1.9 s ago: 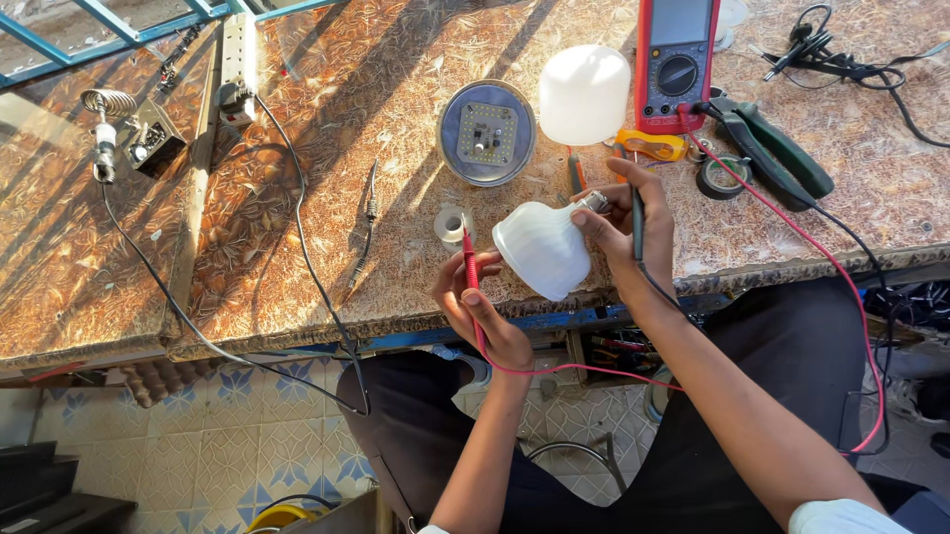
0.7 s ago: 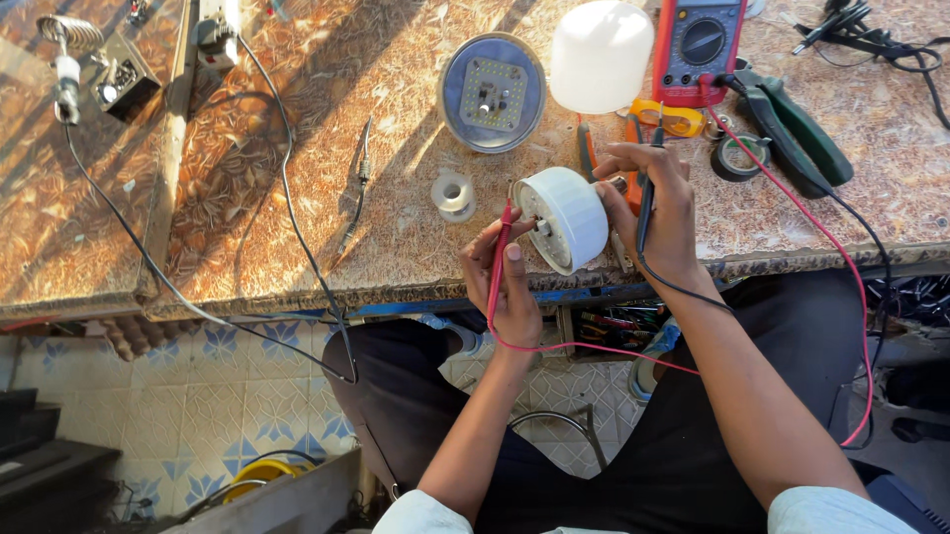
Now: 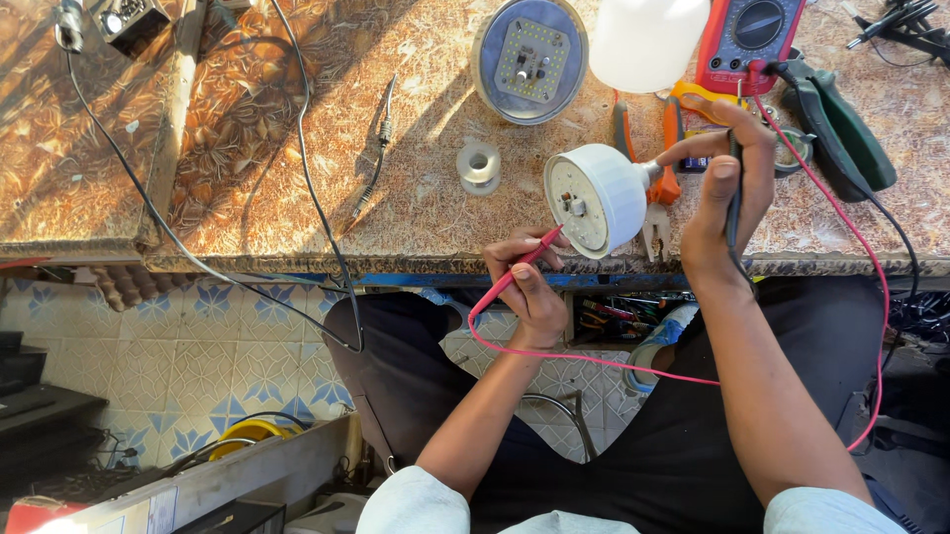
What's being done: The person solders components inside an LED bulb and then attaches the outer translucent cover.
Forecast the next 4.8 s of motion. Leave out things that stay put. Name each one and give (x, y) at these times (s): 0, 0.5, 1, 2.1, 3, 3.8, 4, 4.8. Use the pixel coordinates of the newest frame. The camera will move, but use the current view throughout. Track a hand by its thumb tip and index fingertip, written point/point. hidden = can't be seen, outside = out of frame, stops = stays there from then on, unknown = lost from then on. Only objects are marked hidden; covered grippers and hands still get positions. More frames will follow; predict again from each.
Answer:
white LED bulb body: (598, 199) (601, 195) (612, 206) (608, 192) (614, 185) (632, 181) stops
red multimeter probe: (515, 270) (517, 268) (536, 264) (533, 259) (542, 255) (578, 246) stops
black multimeter probe: (735, 185) (717, 186) (700, 193) (697, 203) (754, 169) (778, 170) stops
left hand: (516, 267)/(532, 247) (523, 255)/(535, 249) (551, 247)/(553, 220) (573, 236)/(575, 224) (577, 231)/(579, 220) (608, 230)/(585, 225) stops
right hand: (738, 164)/(709, 103) (709, 158)/(689, 119) (670, 163)/(672, 127) (669, 162)/(665, 135) (713, 145)/(723, 126) (734, 149)/(723, 149) stops

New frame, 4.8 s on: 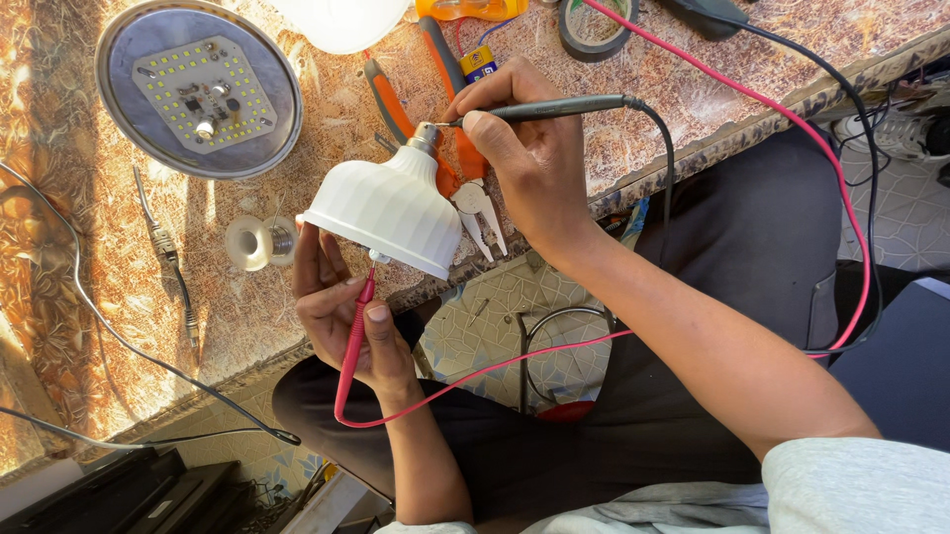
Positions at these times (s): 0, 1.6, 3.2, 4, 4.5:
white LED bulb body: (386, 212) (373, 233) (362, 254) (337, 274) (334, 250)
red multimeter probe: (356, 335) (337, 364) (330, 378) (320, 377) (311, 364)
black multimeter probe: (543, 110) outside hidden (501, 188) (454, 277)
left hand: (374, 309)/(360, 293) (355, 329)/(355, 302) (345, 336)/(353, 313) (331, 348)/(337, 316) (321, 333)/(322, 305)
right hand: (472, 114)/(460, 121) outside unknown

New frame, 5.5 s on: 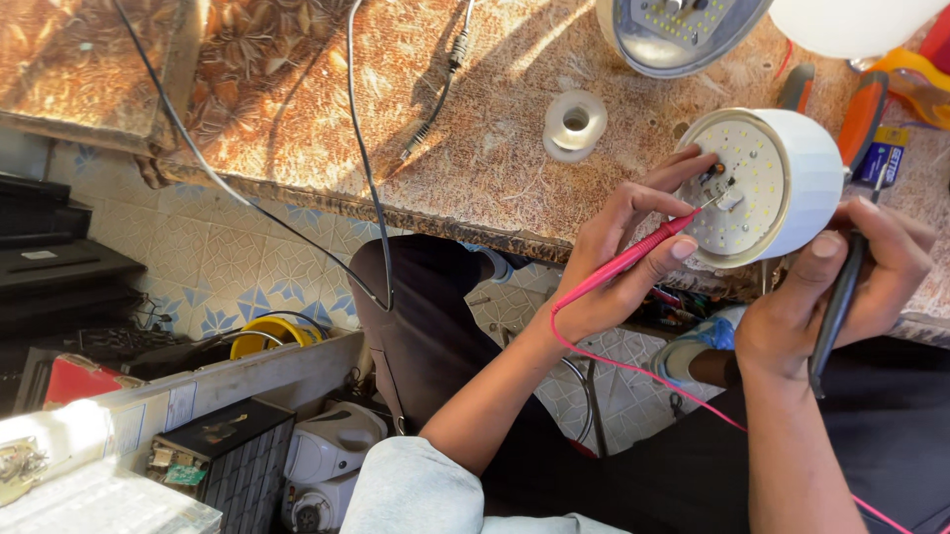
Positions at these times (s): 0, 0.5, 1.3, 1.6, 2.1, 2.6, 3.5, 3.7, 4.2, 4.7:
white LED bulb body: (757, 185) (751, 182) (810, 184) (753, 186) (733, 185) (718, 185) stops
red multimeter probe: (628, 258) (627, 252) (683, 251) (665, 258) (660, 262) (656, 275) stops
black multimeter probe: (839, 304) (831, 298) outside outside outside outside outside outside outside outside
left hand: (691, 240)/(687, 217) (686, 235)/(683, 206) (744, 237)/(715, 213) (712, 245)/(671, 216) (708, 249)/(655, 217) (706, 255)/(646, 220) stops
right hand: (832, 244)/(853, 214) (828, 238)/(852, 212) outside outside outside/(944, 206) outside (945, 216)/(932, 207) (939, 218)/(927, 208) (947, 224)/(942, 219) outside/(939, 217)

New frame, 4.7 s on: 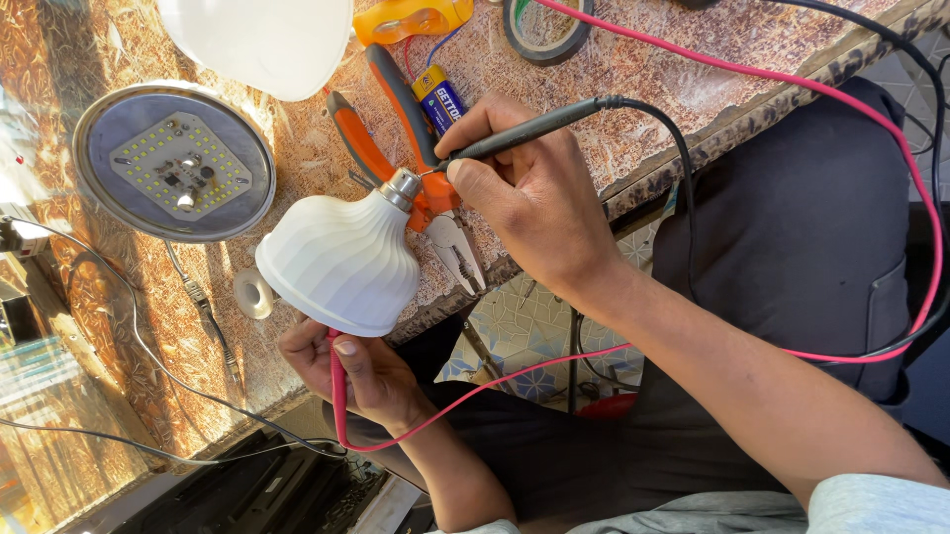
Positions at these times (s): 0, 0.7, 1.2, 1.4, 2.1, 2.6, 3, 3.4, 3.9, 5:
white LED bulb body: (341, 260) (343, 259) (343, 259) (343, 260) (344, 259) (343, 259) (344, 267) (332, 294) (324, 305) (277, 336)
red multimeter probe: (338, 384) (339, 386) (340, 386) (339, 386) (341, 386) (339, 387) (328, 390) (310, 413) (303, 424) (291, 447)
black multimeter probe: (525, 132) (530, 128) (526, 133) (528, 131) (526, 134) (525, 134) (471, 97) (409, 55) (419, 71) (414, 376)
left hand: (343, 346)/(325, 331) (344, 348)/(325, 329) (346, 346)/(325, 329) (345, 347)/(324, 330) (346, 347)/(327, 329) (345, 347)/(324, 329) (335, 359)/(326, 326) (313, 383)/(317, 347) (305, 392)/(313, 354) (287, 429)/(293, 388)

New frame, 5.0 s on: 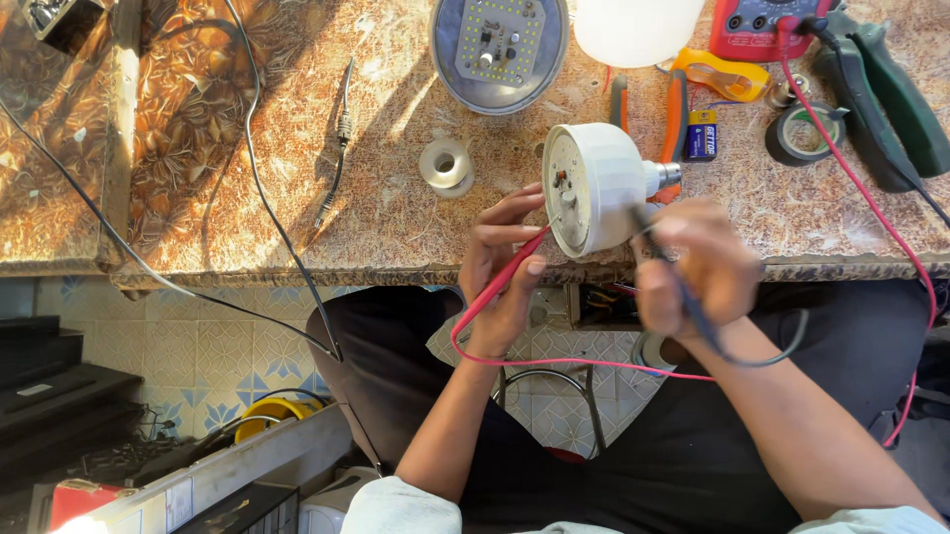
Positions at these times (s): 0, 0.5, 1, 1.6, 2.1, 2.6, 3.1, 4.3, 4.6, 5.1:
red multimeter probe: (500, 282) (496, 278) (491, 272) (499, 270) (504, 272) (504, 273) (501, 273) (540, 261) (536, 263) (549, 265)
black multimeter probe: (672, 277) (775, 175) (753, 141) (729, 125) (730, 125) (728, 125) (737, 138) (820, 129) (816, 129) (809, 131)
left hand: (533, 261)/(532, 238) (535, 250)/(535, 234) (528, 245)/(528, 227) (535, 244)/(529, 223) (539, 245)/(533, 223) (537, 248)/(531, 223) (538, 243)/(532, 222) (578, 236)/(540, 219) (574, 241)/(534, 219) (585, 240)/(544, 223)
right hand: (655, 260)/(662, 228) (721, 139)/(742, 116) (717, 142)/(726, 125) (733, 139)/(732, 119) (739, 139)/(739, 115) (737, 141)/(735, 119) (718, 145)/(725, 129) (750, 135)/(752, 142) stops

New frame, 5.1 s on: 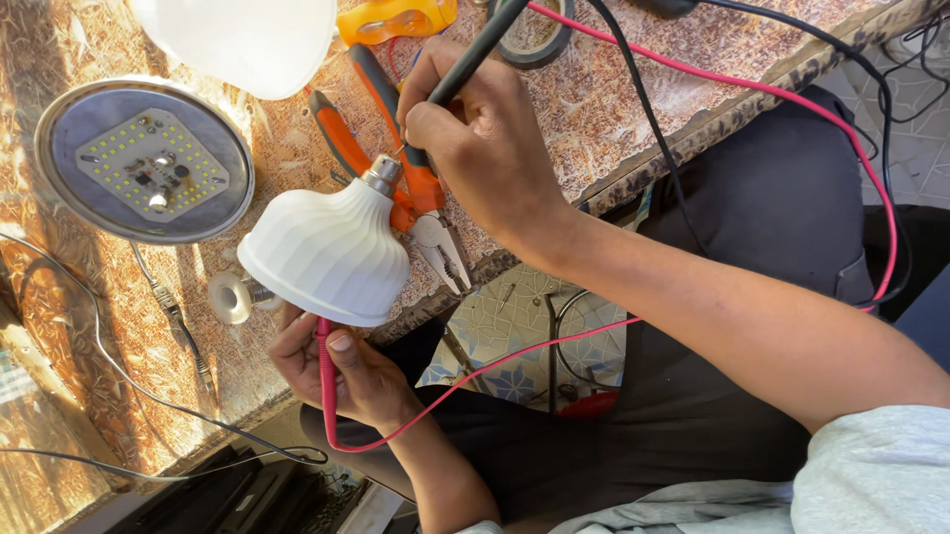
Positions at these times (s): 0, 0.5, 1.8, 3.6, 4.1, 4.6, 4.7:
white LED bulb body: (328, 251) (328, 251) (294, 285) (272, 332) (266, 334) (380, 239) (384, 236)
red multimeter probe: (327, 378) (327, 378) (298, 397) (332, 395) (328, 403) (310, 410) (307, 405)
black multimeter probe: (468, 67) (467, 69) (448, 95) hidden hidden (491, 97) (497, 89)
left hand: (338, 337)/(317, 322) (339, 336)/(318, 320) (306, 363)/(295, 337) (314, 381)/(302, 348) (311, 385)/(291, 355) (306, 381)/(276, 357) (309, 377)/(279, 353)
right hand: (412, 120)/(418, 131) (418, 123)/(426, 137) (423, 138)/(427, 128) unknown

